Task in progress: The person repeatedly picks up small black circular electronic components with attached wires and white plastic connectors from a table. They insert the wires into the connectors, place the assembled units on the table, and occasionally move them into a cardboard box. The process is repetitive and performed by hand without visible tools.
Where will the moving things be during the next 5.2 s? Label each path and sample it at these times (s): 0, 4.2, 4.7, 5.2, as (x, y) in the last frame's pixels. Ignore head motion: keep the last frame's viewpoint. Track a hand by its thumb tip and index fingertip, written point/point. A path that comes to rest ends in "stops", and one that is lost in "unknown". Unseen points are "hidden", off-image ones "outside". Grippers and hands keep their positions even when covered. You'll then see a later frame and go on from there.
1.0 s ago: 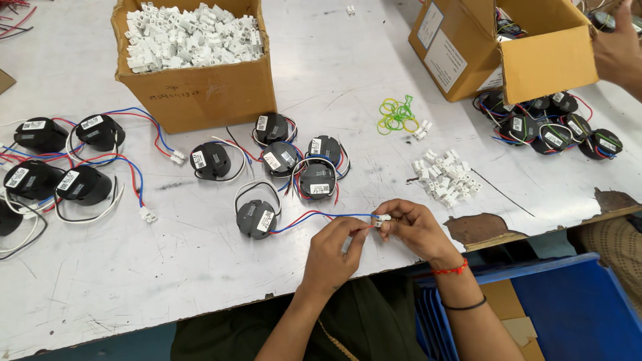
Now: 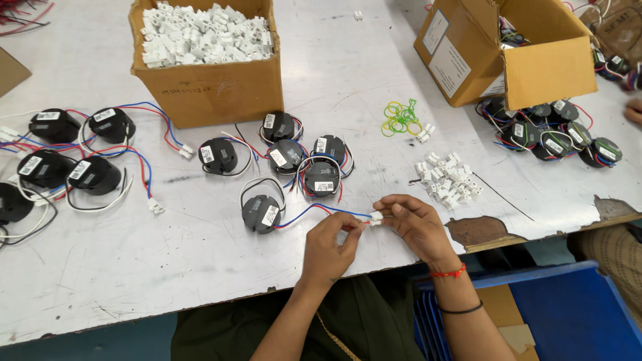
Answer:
right hand: (399, 207)/(385, 201) (328, 211)/(323, 205) (350, 204)/(346, 206) (321, 211)/(318, 213)

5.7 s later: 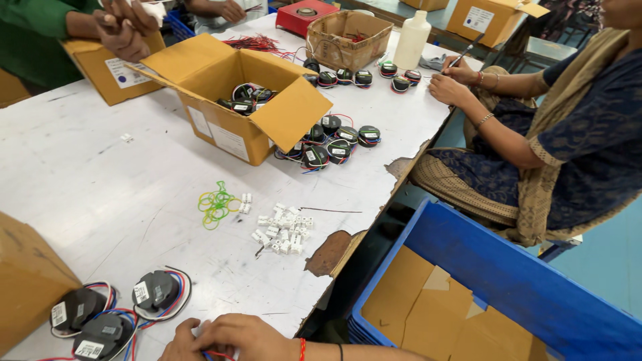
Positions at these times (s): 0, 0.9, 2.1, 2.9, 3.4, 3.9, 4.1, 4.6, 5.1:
white plastic connector: hidden hidden (272, 319) (245, 286) (247, 295) (246, 296) (245, 296) (241, 298) (237, 292)
left hand: (214, 332)/(195, 319) (223, 319)/(221, 316) (224, 311)/(222, 310) (229, 309)/(228, 309) (234, 310)/(232, 310) (235, 310)/(233, 310) (237, 310)/(234, 311) (239, 308)/(236, 310) (220, 359)/(227, 338)
right hand: (213, 358)/(202, 350) (254, 296)/(247, 293) (285, 323)/(278, 292) (259, 288)/(247, 276) (264, 287)/(261, 282) (258, 285)/(263, 273) (257, 286)/(265, 268) (252, 288)/(263, 274) (251, 281)/(244, 280)

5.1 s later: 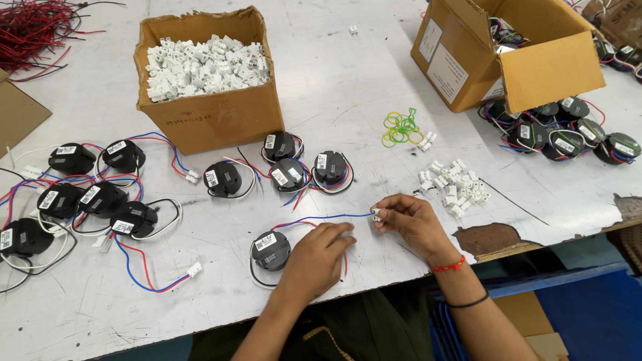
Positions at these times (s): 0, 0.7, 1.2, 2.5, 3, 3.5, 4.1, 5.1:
black round wired component: (330, 167) (330, 167) (330, 167) (330, 167) (330, 167) (341, 182) (340, 212) (333, 221)
white plastic connector: (377, 214) (377, 217) (380, 218) (197, 210) (205, 258) stops
left hand: (338, 252)/(351, 241) (358, 231)/(354, 227) (363, 227)/(358, 223) (173, 205)/(170, 200) (310, 200)/(314, 175) (331, 213)/(337, 191) (343, 227)/(333, 207) (343, 238)/(328, 216)
right hand: (385, 212)/(379, 207) (380, 221)/(371, 212) (383, 221)/(374, 216) (357, 226)/(357, 218) (364, 224)/(364, 216) (370, 221)/(369, 204) (355, 228)/(356, 215) (344, 238)/(350, 212)

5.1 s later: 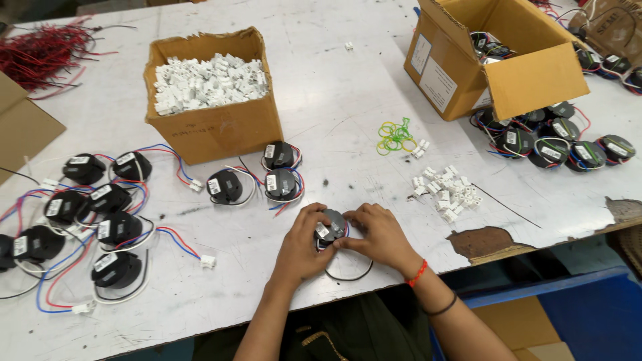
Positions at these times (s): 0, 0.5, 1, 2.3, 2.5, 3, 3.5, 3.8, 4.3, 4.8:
black round wired component: (330, 227) (330, 235) (321, 243) (279, 231) stops
white plastic connector: hidden hidden hidden (400, 201) (373, 203) (371, 219) (373, 217) (373, 219) (374, 221) (377, 206)
left hand: (341, 244)/(326, 222) (324, 258)/(323, 227) (314, 246)/(309, 220) (361, 224)/(357, 226) (357, 220)/(353, 222) (352, 210)/(348, 211) (358, 213)/(354, 213) (360, 216)/(357, 214) (365, 218)/(361, 218) (356, 232)/(356, 226)
right hand: (342, 244)/(348, 219) (356, 230)/(351, 227) (385, 226)/(384, 223) (398, 212)/(408, 204) (374, 216)/(380, 211) (379, 216)/(378, 211) (383, 213)/(394, 215) (382, 213)/(392, 215) (380, 215)/(392, 215) (382, 209)/(378, 201)

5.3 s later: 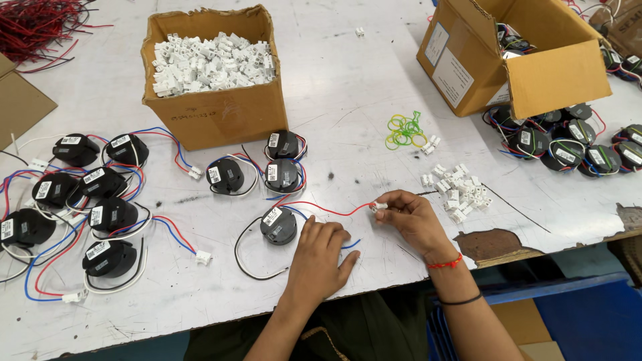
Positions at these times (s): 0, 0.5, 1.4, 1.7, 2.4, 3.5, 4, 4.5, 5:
black round wired component: (278, 226) (278, 226) (278, 226) (278, 226) (150, 196) stops
black round wired component: (225, 175) (225, 175) (225, 175) (225, 175) (225, 175) (284, 274) (328, 279) (292, 244) (275, 231)
white plastic connector: (378, 207) (374, 217) (374, 227) (371, 222) (194, 204) (230, 196) stops
left hand: (352, 254)/(346, 242) (353, 243)/(349, 237) (361, 241)/(357, 235) (359, 238)/(355, 234) (185, 218)/(177, 212) (273, 296)/(288, 266) (320, 294)/(322, 273) (285, 252)/(293, 241) (289, 240)/(290, 215)
right hand: (381, 214)/(378, 202) (377, 223)/(371, 213) (376, 236)/(369, 225) (374, 231)/(367, 218) (381, 213)/(373, 204) (373, 220)/(366, 211) (362, 225)/(359, 215) (396, 195)/(400, 184) (402, 193)/(408, 187)

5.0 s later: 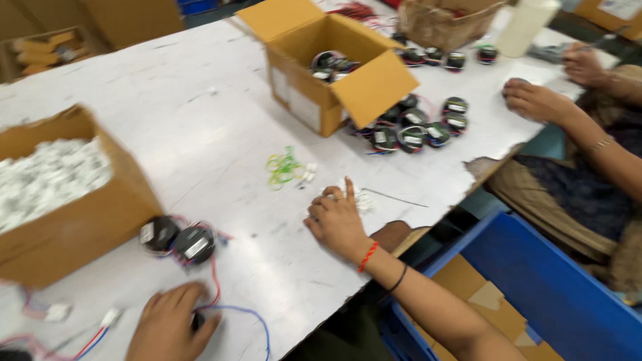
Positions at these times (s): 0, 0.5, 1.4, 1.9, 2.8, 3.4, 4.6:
black round wired component: (196, 321) (178, 329) (191, 344) (165, 339) (208, 326) (184, 353) (184, 353)
white plastic connector: hidden (289, 214) (287, 217) (287, 217) (287, 218) (291, 227) (303, 254)
left hand: (217, 321)/(209, 294) (256, 293)/(262, 276) (222, 324)/(213, 313) (158, 318)/(155, 311) (293, 281)/(286, 262) (274, 258)/(271, 255) (287, 267)/(282, 266)
right hand: (309, 221)/(312, 214) (285, 221)/(285, 210) (286, 227)/(282, 215) (274, 233)/(273, 222) (288, 220)/(281, 215) (294, 236)/(285, 222) (304, 253)/(313, 241)

